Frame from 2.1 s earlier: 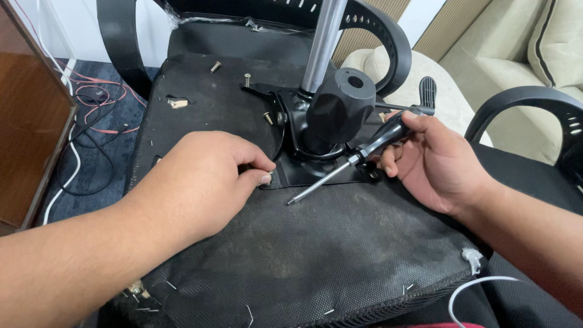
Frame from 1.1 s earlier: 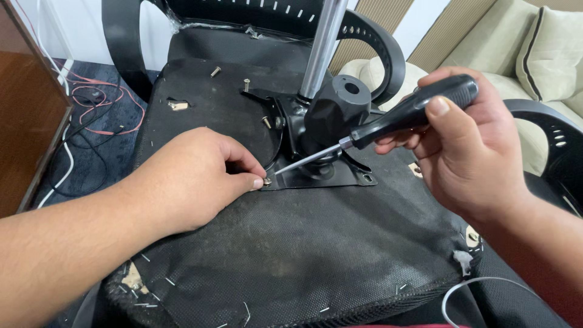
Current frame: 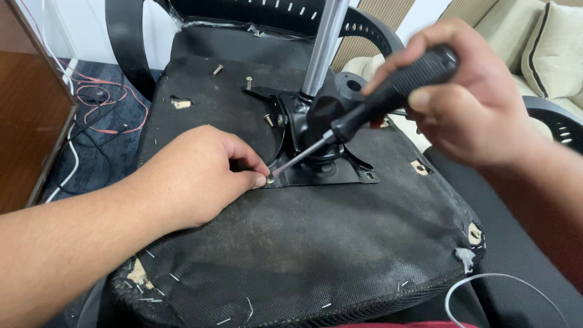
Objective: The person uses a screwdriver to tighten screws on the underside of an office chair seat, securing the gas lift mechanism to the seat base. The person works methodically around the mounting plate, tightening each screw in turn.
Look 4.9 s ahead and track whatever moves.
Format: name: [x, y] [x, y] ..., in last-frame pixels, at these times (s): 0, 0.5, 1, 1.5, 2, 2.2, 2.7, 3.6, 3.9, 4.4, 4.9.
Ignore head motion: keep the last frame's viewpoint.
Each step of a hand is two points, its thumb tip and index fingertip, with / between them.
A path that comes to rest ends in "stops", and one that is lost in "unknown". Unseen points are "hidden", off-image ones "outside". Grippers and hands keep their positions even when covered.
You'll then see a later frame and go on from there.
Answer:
black-handled screwdriver: [353, 123] [310, 94] [306, 64] [303, 65] [297, 59] [298, 64] [301, 68] [300, 61] [297, 55] [304, 74] [323, 102]
left hand: [268, 181]/[266, 180] [291, 135]/[297, 125] [337, 68]/[310, 47] [319, 76]/[305, 57] [321, 78]/[309, 81] [324, 76]/[295, 64] [332, 77]/[305, 59] [323, 77]/[307, 75] [319, 75]/[309, 76] [313, 99]/[301, 93] [246, 177]/[246, 163]
right hand: [421, 101]/[403, 65] [326, 8]/[324, 24] outside/[299, 16] [307, 15]/[300, 21] outside/[281, 18] [277, 17]/[293, 30] [296, 21]/[303, 20] [299, 1]/[290, 12] outside/[287, 7] [298, 16]/[304, 26] [350, 69]/[349, 30]

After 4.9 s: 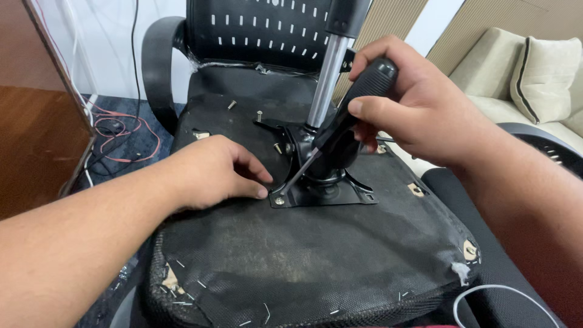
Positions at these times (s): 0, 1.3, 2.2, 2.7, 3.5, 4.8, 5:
black-handled screwdriver: [333, 133] [347, 150] [311, 130] [308, 128] [299, 126] [307, 126] [305, 125]
left hand: [266, 197]/[265, 185] [275, 202]/[273, 195] [289, 198]/[290, 188] [292, 189]/[290, 193] [291, 187]/[290, 194] [294, 189]/[294, 196] [295, 188]/[295, 196]
right hand: [355, 107]/[353, 77] [390, 132]/[383, 94] [330, 97]/[323, 66] [325, 86]/[311, 69] [300, 64]/[303, 66] [314, 70]/[325, 77] [314, 40]/[307, 71]

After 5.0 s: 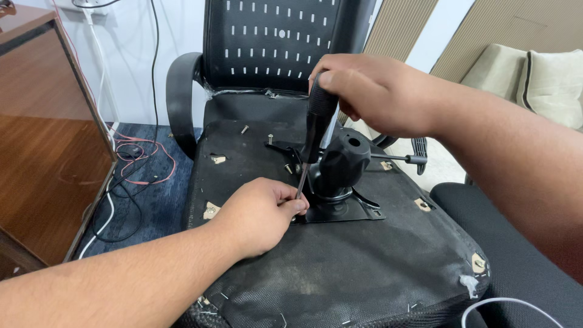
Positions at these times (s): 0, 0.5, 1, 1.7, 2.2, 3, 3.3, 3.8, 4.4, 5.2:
black-handled screwdriver: [312, 148] [311, 148] [327, 154] [350, 166] [352, 166] [363, 168] [362, 167] [357, 161] [352, 159] [304, 148]
left hand: [305, 205]/[305, 213] [305, 206]/[304, 215] [299, 213]/[304, 208] [281, 187]/[293, 179] [288, 190]/[295, 185] [289, 221]/[289, 215] [294, 223]/[288, 218] [294, 222]/[292, 216] [289, 220]/[288, 219] [295, 220]/[285, 217]
right hand: [319, 73]/[313, 98] [309, 93]/[304, 97] [343, 133]/[333, 89] [393, 141]/[384, 106] [397, 145]/[393, 110] [416, 150]/[407, 114] [414, 151]/[409, 112] [397, 135]/[395, 99] [376, 134]/[378, 106] [296, 96]/[302, 88]

